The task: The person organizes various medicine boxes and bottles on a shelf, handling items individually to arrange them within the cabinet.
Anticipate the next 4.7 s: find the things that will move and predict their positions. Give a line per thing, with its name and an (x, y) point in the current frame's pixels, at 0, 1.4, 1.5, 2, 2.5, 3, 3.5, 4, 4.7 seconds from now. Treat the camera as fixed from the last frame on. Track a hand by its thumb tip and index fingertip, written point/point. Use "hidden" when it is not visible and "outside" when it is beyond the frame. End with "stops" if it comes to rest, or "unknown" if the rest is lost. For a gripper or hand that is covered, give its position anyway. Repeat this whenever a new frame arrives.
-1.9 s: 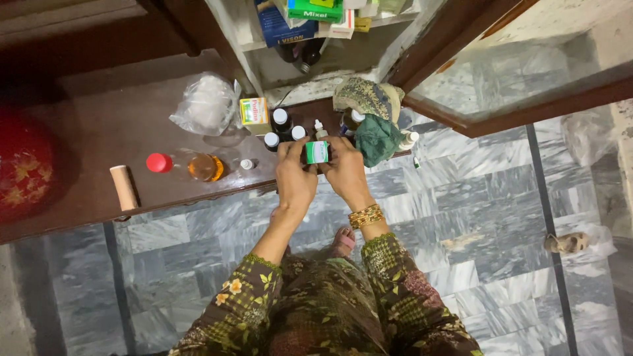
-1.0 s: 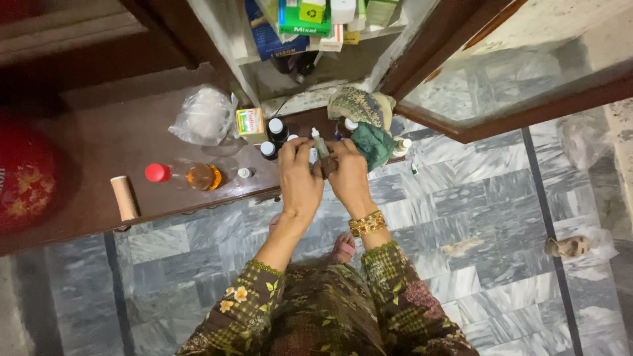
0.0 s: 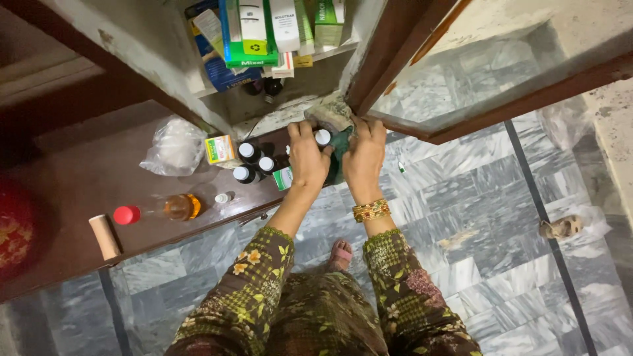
clear bottle with blue label and white cap: (321, 143) (304, 137) (308, 139) (304, 128) (322, 110) (319, 115) (311, 110) (327, 100) (329, 119)
green and beige patterned cloth: (338, 133) (331, 153) (335, 164) (334, 143) (344, 156) (356, 154) (348, 141) (333, 180) (340, 175)
left hand: (329, 148)/(313, 126) (313, 129)/(306, 109) (319, 134)/(314, 113) (281, 119)/(281, 97) (294, 108)/(304, 102) (317, 118)/(318, 100) (309, 119)/(308, 95) (310, 103)/(314, 90) (331, 139)/(331, 117)
right hand: (355, 142)/(352, 116) (343, 134)/(354, 119) (352, 122)/(358, 113) (349, 149)/(359, 137) (365, 142)/(387, 125) (366, 160)/(377, 135) (346, 177)/(354, 134) (370, 136)/(365, 119) (368, 124)/(363, 117)

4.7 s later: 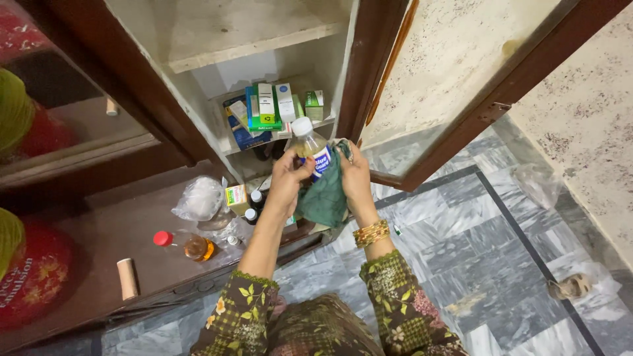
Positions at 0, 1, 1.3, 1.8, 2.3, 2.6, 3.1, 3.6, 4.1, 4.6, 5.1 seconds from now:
clear bottle with blue label and white cap: (313, 149) (299, 144) (296, 147) (294, 146) (310, 156) (301, 149) (314, 154) (311, 157) (306, 165) (301, 171) (303, 170)
green and beige patterned cloth: (325, 191) (318, 182) (321, 194) (324, 174) (332, 184) (320, 168) (332, 197) (335, 196) (344, 180) (342, 179) (335, 191)
left hand: (315, 160)/(314, 148) (297, 150)/(297, 139) (311, 156)/(293, 137) (305, 159)/(295, 141) (321, 168)/(308, 145) (312, 165)/(299, 141) (329, 165)/(305, 139) (326, 166)/(303, 144) (319, 172)/(296, 157) (310, 173)/(294, 165) (310, 170)/(296, 164)
right hand: (337, 150)/(334, 147) (330, 164)/(330, 155) (327, 165)/(332, 155) (316, 160)/(326, 143) (325, 149)/(317, 134) (323, 164)/(322, 146) (335, 158)/(329, 158) (335, 165)/(334, 159) (351, 176)/(349, 160) (359, 180)/(351, 161) (330, 200)/(333, 180)

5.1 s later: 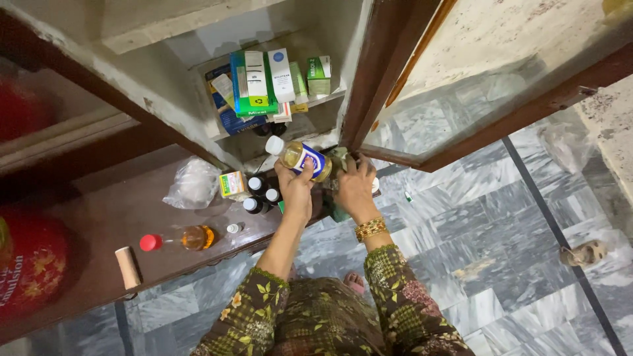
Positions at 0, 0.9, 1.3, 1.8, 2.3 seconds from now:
clear bottle with blue label and white cap: (301, 159) (309, 164) (300, 169) (287, 170) (284, 172)
left hand: (309, 160)/(292, 151) (323, 174)/(304, 151) (304, 179)/(291, 152) (280, 182)/(277, 158) (282, 183)/(276, 159)
right hand: (333, 191)/(337, 168) (317, 165)/(322, 142) (296, 170)/(300, 150) (285, 173)/(282, 154) (284, 174)/(279, 157)

